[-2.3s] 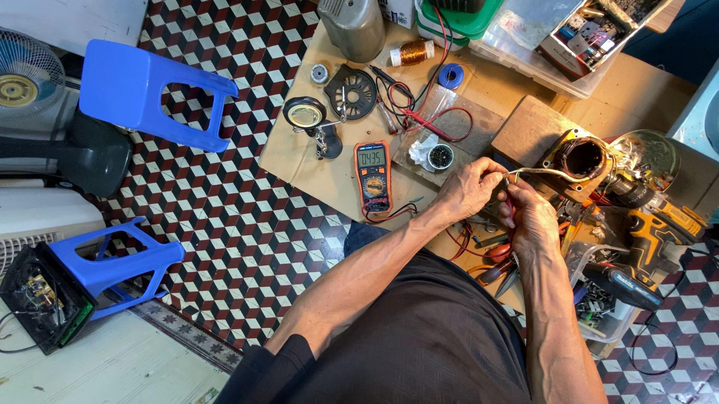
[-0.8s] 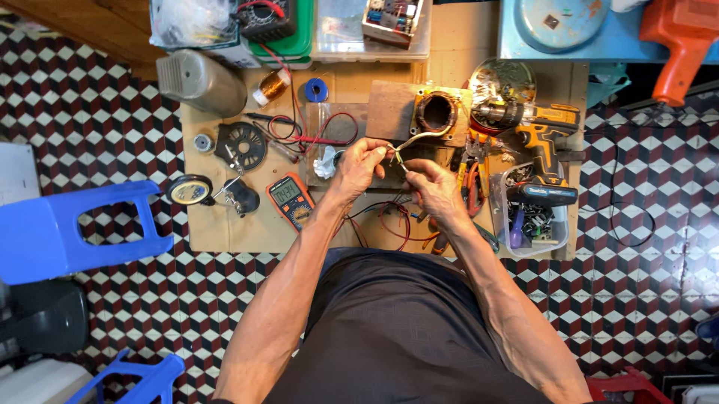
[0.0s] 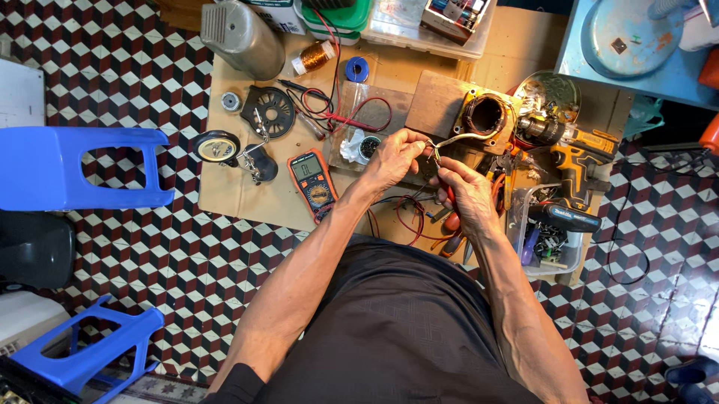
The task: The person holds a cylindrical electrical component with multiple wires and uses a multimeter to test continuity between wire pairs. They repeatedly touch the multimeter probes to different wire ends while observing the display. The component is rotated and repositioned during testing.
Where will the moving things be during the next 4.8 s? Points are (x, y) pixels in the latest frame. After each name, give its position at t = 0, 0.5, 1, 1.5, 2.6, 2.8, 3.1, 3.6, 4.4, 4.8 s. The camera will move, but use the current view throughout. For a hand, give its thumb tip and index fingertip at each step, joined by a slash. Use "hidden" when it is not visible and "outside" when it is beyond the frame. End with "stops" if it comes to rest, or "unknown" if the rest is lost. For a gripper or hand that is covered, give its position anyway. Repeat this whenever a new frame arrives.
motor stator with lead wires: (485, 117) (486, 112) (487, 112) (486, 111) (473, 125) (473, 125) (474, 124) stops
black multimeter probe: (411, 149) (416, 150) (417, 151) (417, 150) (403, 162) stops
left hand: (422, 143)/(427, 142) (425, 142)/(429, 141) (424, 145)/(429, 144) (422, 145)/(427, 143) (412, 160)/(416, 158) (412, 158)/(416, 156) (411, 158)/(415, 155) (414, 157)/(417, 155) stops

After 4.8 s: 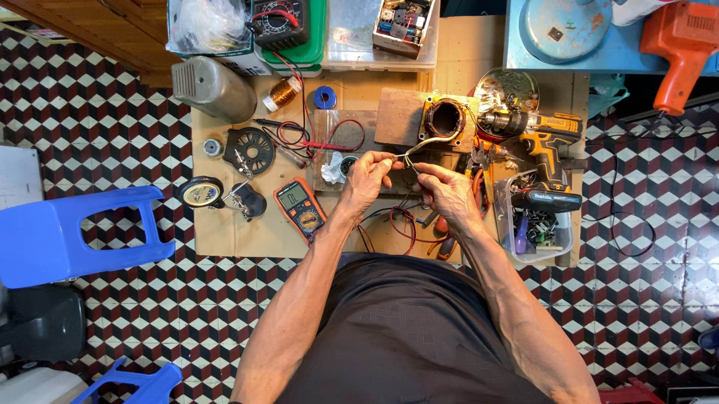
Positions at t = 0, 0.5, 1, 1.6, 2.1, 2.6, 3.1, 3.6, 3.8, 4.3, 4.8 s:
motor stator with lead wires: (445, 120) (446, 119) (453, 109) (449, 113) (450, 112) (450, 112) (453, 107) stops
red multimeter probe: (426, 184) (435, 176) (433, 174) (432, 178) (429, 175) (451, 169) stops
black multimeter probe: (382, 166) (381, 164) (391, 161) (386, 165) (377, 182) (411, 185) (399, 166) (399, 164) (394, 166) (401, 163) (402, 164)
left hand: (389, 161)/(393, 157) (387, 158)/(390, 156) (392, 154)/(396, 152) (392, 159)/(395, 157) (382, 174)/(386, 172) (416, 175)/(411, 168) (410, 156)/(401, 147) (409, 152)/(408, 149) (402, 163)/(395, 156) (411, 156)/(404, 149) (412, 157)/(409, 154)
right hand: (422, 176)/(414, 166) (432, 168)/(421, 162) (430, 164)/(422, 157) (431, 170)/(422, 162) (426, 169)/(418, 160) (444, 161)/(433, 154) stops

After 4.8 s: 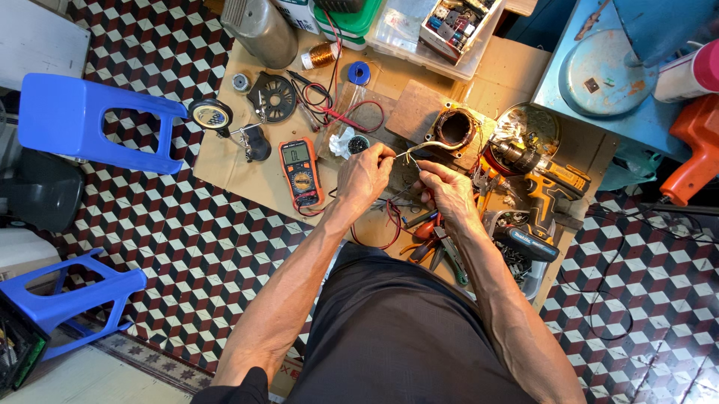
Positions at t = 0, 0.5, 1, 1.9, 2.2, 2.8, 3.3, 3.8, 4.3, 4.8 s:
red multimeter probe: (427, 181) (456, 205) (516, 158) (492, 148) (493, 151) (496, 153) (485, 153) (485, 150) (483, 154) (487, 138)
left hand: (392, 158)/(392, 155) (391, 159)/(390, 156) (393, 155)/(392, 153) (392, 150)/(391, 147) (392, 149)/(392, 147) (391, 148)/(390, 145) (389, 146)/(390, 144) (388, 145)/(389, 143) (390, 148)/(390, 145) (390, 141)/(391, 140)
right hand: (423, 174)/(417, 164) (466, 182)/(460, 170) (515, 133)/(513, 121) (486, 124)/(484, 111) (486, 127)/(484, 114) (489, 125)/(487, 115) (484, 124)/(481, 119) (485, 121)/(484, 111) (482, 128)/(485, 116) (486, 117)/(482, 107)

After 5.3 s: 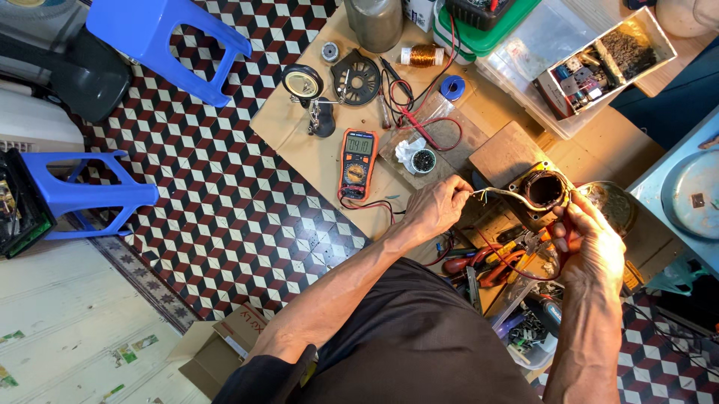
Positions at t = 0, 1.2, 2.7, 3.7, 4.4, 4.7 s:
motor stator with lead wires: (545, 191) (544, 189) (543, 187) (530, 206) (522, 207) (523, 205)
red multimeter probe: (566, 224) (567, 222) (566, 221) (546, 253) (533, 243) (535, 242)
black multimeter probe: (455, 196) (455, 192) (455, 190) (436, 198) stops
left hand: (465, 193)/(467, 190) (466, 189)/(467, 185) (465, 187)/(467, 186) (451, 205)/(454, 202) (444, 202)/(450, 205) (445, 201)/(451, 204)
right hand: (576, 208)/(572, 191) (578, 207)/(571, 190) (578, 207)/(571, 188) (557, 228)/(558, 208) (546, 229)/(550, 213) (549, 227)/(552, 211)

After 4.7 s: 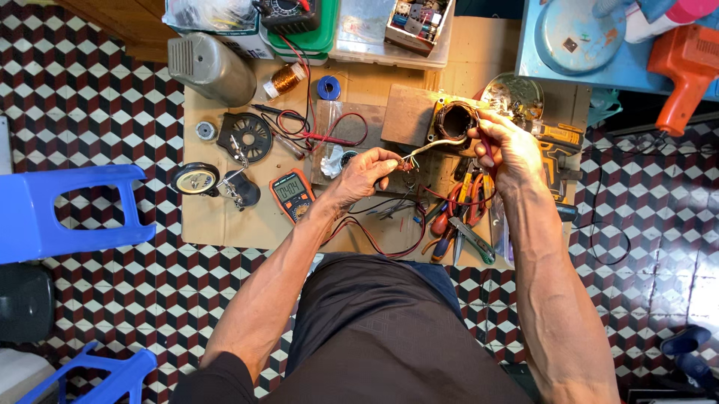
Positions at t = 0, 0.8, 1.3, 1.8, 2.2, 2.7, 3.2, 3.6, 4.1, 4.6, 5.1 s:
red multimeter probe: (485, 143) (488, 139) (489, 138) (489, 136) (490, 135) (492, 136) (493, 136) (490, 130) stops
black multimeter probe: (382, 166) (384, 163) (384, 159) (408, 190) (413, 183) (415, 181) (414, 184) (417, 176) stops
left hand: (394, 163)/(401, 162) (396, 158)/(401, 156) (394, 154)/(398, 152) (406, 169)/(413, 169) (408, 164)/(416, 159) (410, 163)/(416, 157) (410, 164)/(414, 158) (413, 160)/(420, 156) stops

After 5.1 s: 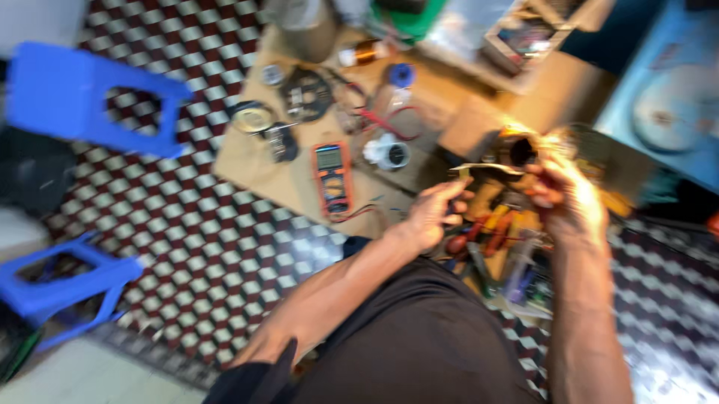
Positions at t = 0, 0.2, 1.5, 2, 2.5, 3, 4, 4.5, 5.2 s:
red multimeter probe: (544, 182) (543, 182) (542, 179) (544, 177) (542, 175) (545, 178) (482, 204) (482, 190) (481, 181)
right hand: (549, 162)/(543, 148) (552, 166)/(546, 150) (551, 165)/(545, 149) (553, 164)/(547, 148) (551, 160)/(542, 143) (553, 164)/(548, 148) (480, 192)/(478, 176) (468, 184)/(469, 163) (473, 170)/(468, 160)

